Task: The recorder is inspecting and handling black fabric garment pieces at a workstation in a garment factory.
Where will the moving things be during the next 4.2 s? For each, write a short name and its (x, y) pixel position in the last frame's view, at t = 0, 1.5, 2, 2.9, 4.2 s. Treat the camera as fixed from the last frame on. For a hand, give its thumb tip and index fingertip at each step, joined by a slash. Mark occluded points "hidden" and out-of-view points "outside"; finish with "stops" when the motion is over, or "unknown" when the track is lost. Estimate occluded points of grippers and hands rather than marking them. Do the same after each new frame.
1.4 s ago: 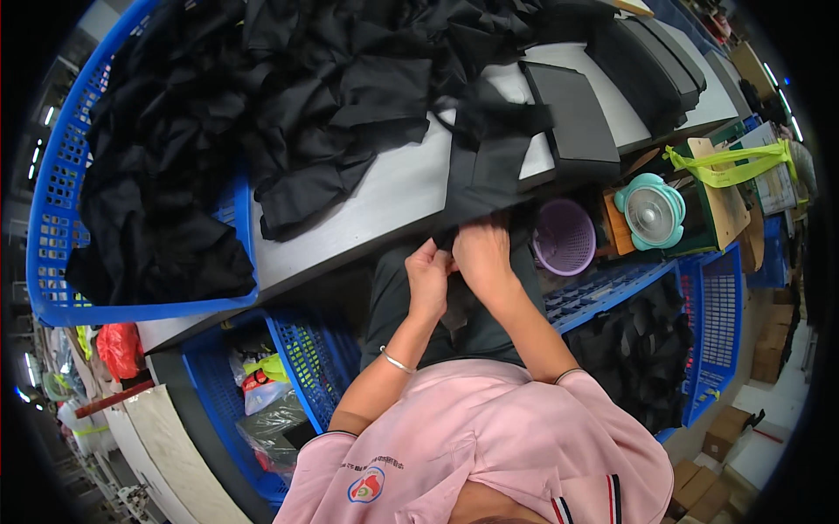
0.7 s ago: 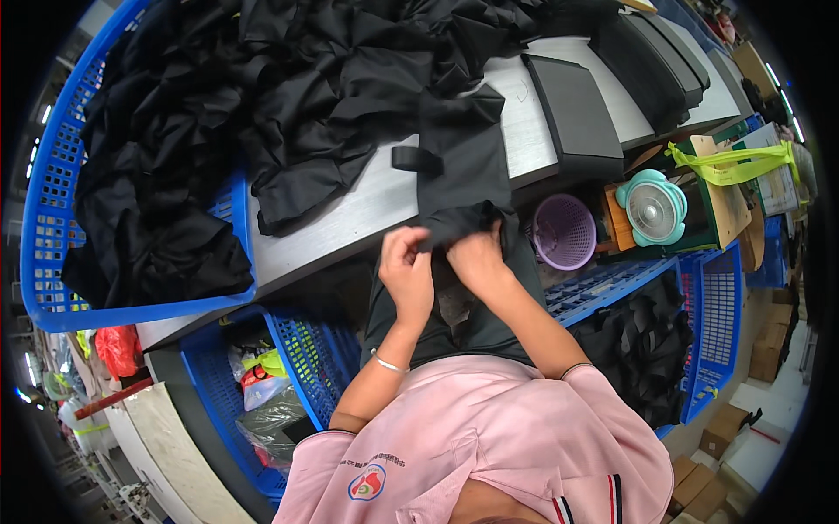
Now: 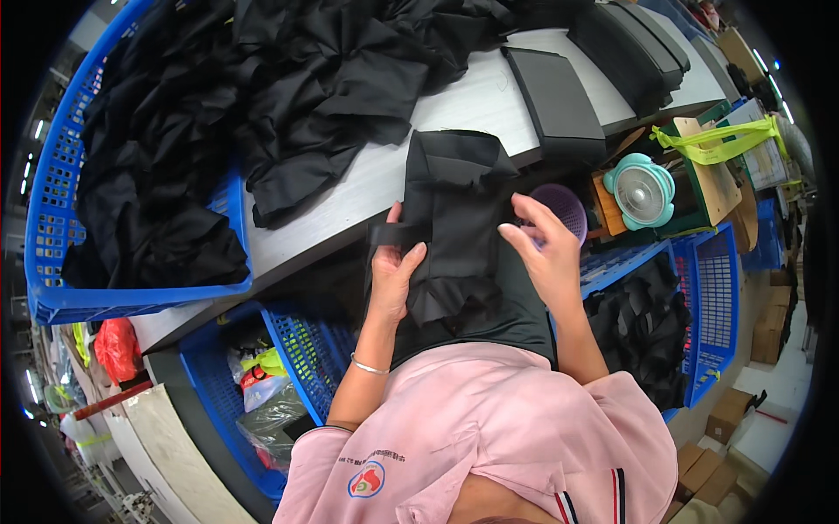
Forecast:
black fabric pouch with strap loop: (454, 225) (433, 262) (420, 268) (392, 232) (386, 231)
left hand: (426, 247)/(401, 208) (419, 262)/(417, 246) (399, 266)/(401, 248) (391, 303)/(394, 313) (368, 298)/(366, 293)
right hand: (513, 225)/(513, 226) (453, 234)/(448, 234) (442, 227)/(447, 237) (456, 151)/(455, 145) (441, 174)/(452, 168)

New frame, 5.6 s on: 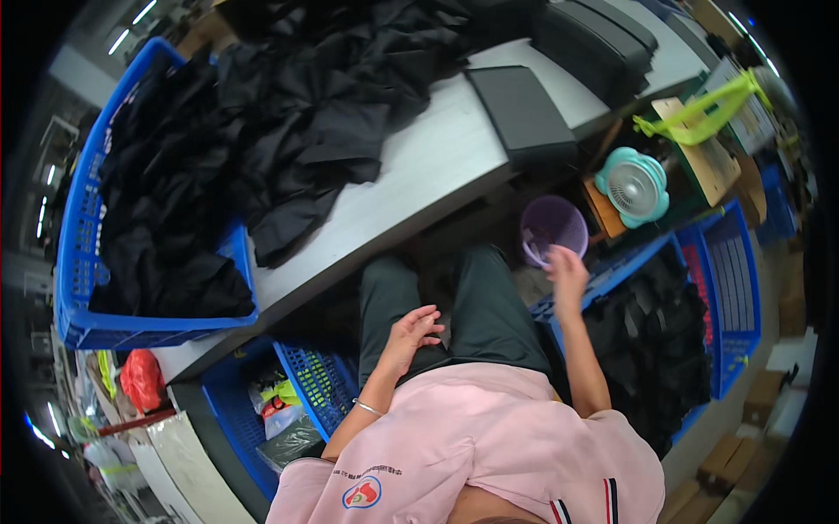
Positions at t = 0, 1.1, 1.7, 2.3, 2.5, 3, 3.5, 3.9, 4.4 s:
black fabric pouch with strap loop: hidden (414, 194) (458, 263) (391, 240) (411, 259) (400, 286) (422, 328) (450, 268) (467, 305)
left hand: (430, 317)/(434, 308) (464, 272)/(468, 257) (416, 250)/(423, 245) (344, 178)/(347, 178) (358, 204)/(361, 201) (396, 245)/(403, 247) (394, 266)/(406, 273) (395, 289)/(408, 277) (432, 319)/(445, 290)
right hand: (557, 253)/(552, 248) (421, 211)/(415, 203) (426, 212)/(408, 214) (430, 311)/(431, 310) (464, 312)/(464, 312) (427, 288)/(422, 281) (446, 312)/(439, 313) (482, 221)/(467, 229) (421, 276)/(420, 284)

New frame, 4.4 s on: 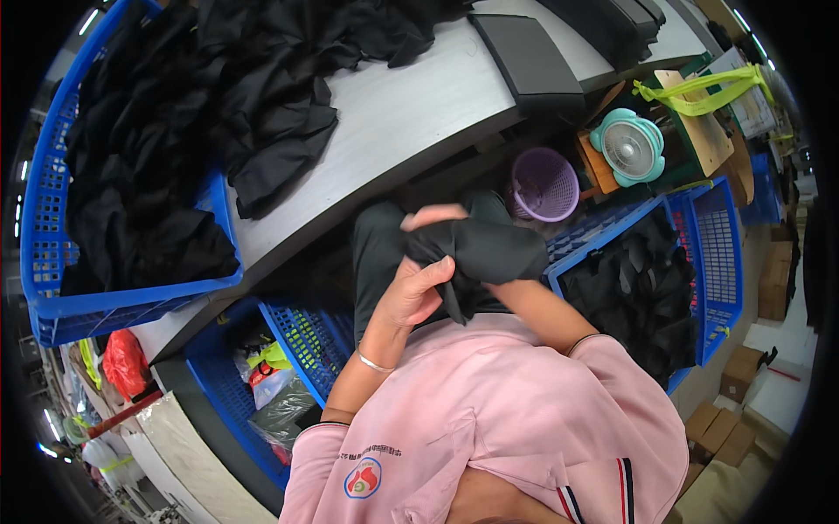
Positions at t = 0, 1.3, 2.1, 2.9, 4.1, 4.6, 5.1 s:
black fabric pouch with strap loop: (478, 252) (394, 277) (386, 263) (368, 115) (368, 115) (367, 112) (385, 114)
left hand: (446, 266)/(455, 235) (421, 234)/(425, 210) (422, 248)/(416, 212) (389, 182)/(396, 172) (325, 142)/(300, 130) (330, 161)/(315, 118) (382, 121)/(376, 114)
right hand: (427, 220)/(425, 230) (422, 237)/(418, 245) (428, 212)/(428, 175) (432, 54)/(431, 40) (445, 102)/(447, 95) (437, 138)/(431, 121) (427, 124)/(433, 111)

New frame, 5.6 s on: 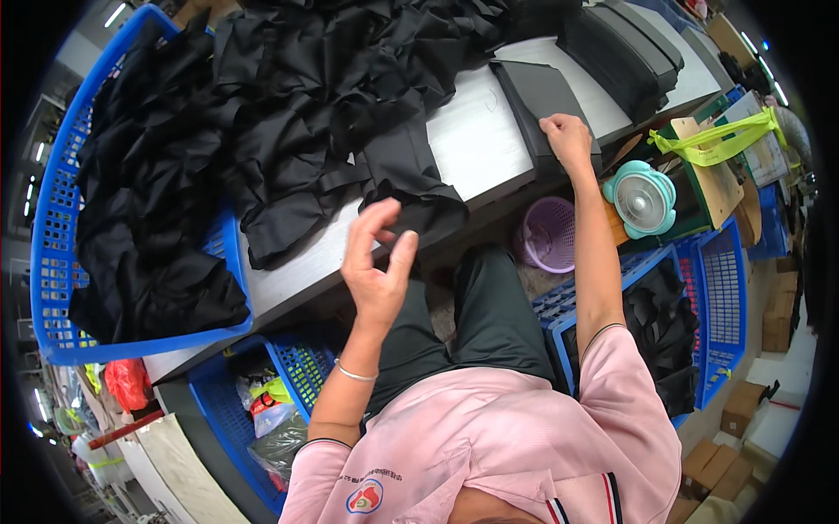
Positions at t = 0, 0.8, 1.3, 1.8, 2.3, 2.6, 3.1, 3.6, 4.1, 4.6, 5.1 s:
black fabric pouch with strap loop: (404, 164) (404, 164) (404, 164) (399, 161) (444, 204) (458, 201) (460, 200) (459, 209) (457, 206) (420, 186) (421, 176)
stiff dark gray insert panel: (545, 102) (409, 304) (451, 300) (467, 256) hidden hidden hidden hidden hidden hidden hidden
left hand: (405, 235)/(394, 208) (402, 328)/(435, 274) (428, 294)/(417, 272) (376, 223)/(386, 199) (478, 312)/(511, 288) (433, 328)/(403, 281) (437, 301)/(427, 264) (445, 314)/(445, 281) (444, 311)/(432, 281) (380, 276)/(382, 257) (427, 271)/(436, 287)
right hand: (538, 123)/(546, 123) (470, 352)/(466, 352) (482, 335)/(476, 306) (498, 288)/(501, 265) (462, 281)/(470, 286) (474, 244)/(471, 219) (486, 248)/(468, 226) (485, 244)/(461, 231) (476, 252)/(454, 235) (415, 255)/(408, 233) (413, 269)/(409, 253)

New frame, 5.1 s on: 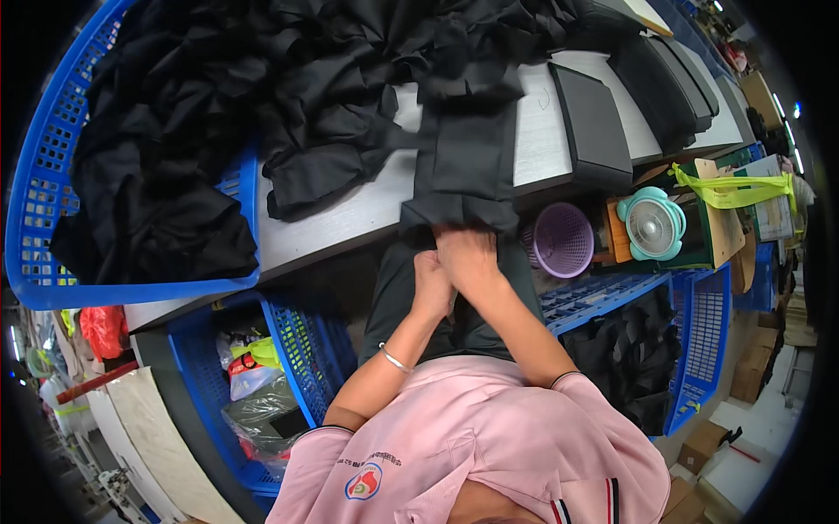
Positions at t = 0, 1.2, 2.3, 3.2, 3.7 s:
black fabric pouch with strap loop: (465, 155) (452, 261) (504, 307) hidden hidden
left hand: (457, 250)/(463, 268) (436, 275)/(431, 257) (438, 270)/(457, 263) outside (372, 497)/(426, 491)
right hand: (442, 245)/(440, 229) (522, 263)/(519, 258) (522, 282)/(530, 282) (613, 318)/(620, 311) (489, 108)/(493, 92)

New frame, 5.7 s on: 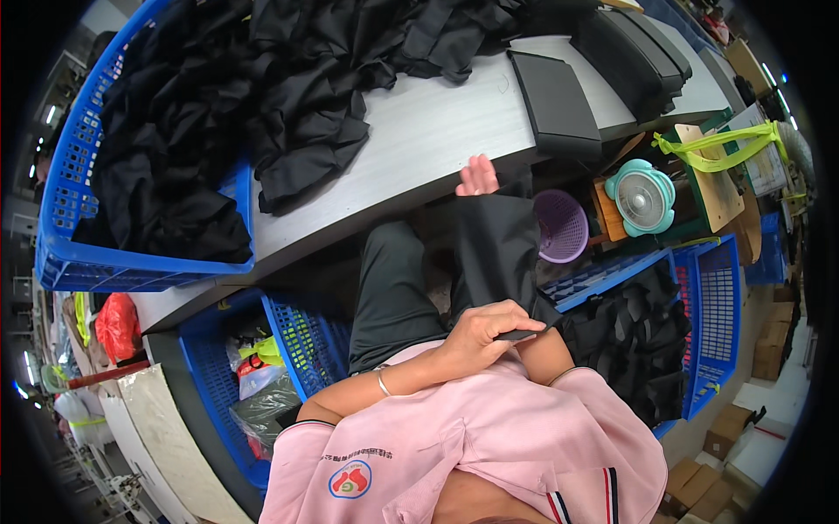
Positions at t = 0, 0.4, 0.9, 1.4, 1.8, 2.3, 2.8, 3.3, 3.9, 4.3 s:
black fabric pouch with strap loop: (498, 255) (517, 266) (501, 271) (501, 217) (414, 215) (459, 248) (454, 269) (470, 291) (388, 294) (390, 294)
left hand: (510, 340)/(540, 327) (513, 334)/(520, 291) (458, 232)/(456, 223) (477, 260)/(479, 259) (375, 148)/(388, 158) (457, 216)/(459, 210) (415, 219)/(433, 223) (469, 267)/(489, 256) (395, 224)/(396, 195) (407, 290)/(399, 251)
right hand: (454, 255)/(448, 235) (477, 204)/(469, 185) (464, 255)/(457, 220) (474, 186)/(475, 171) (422, 273)/(408, 248) (475, 217)/(493, 175) (474, 202)/(459, 225) (366, 278)/(381, 299) (451, 250)/(455, 244) (467, 272)/(456, 274)

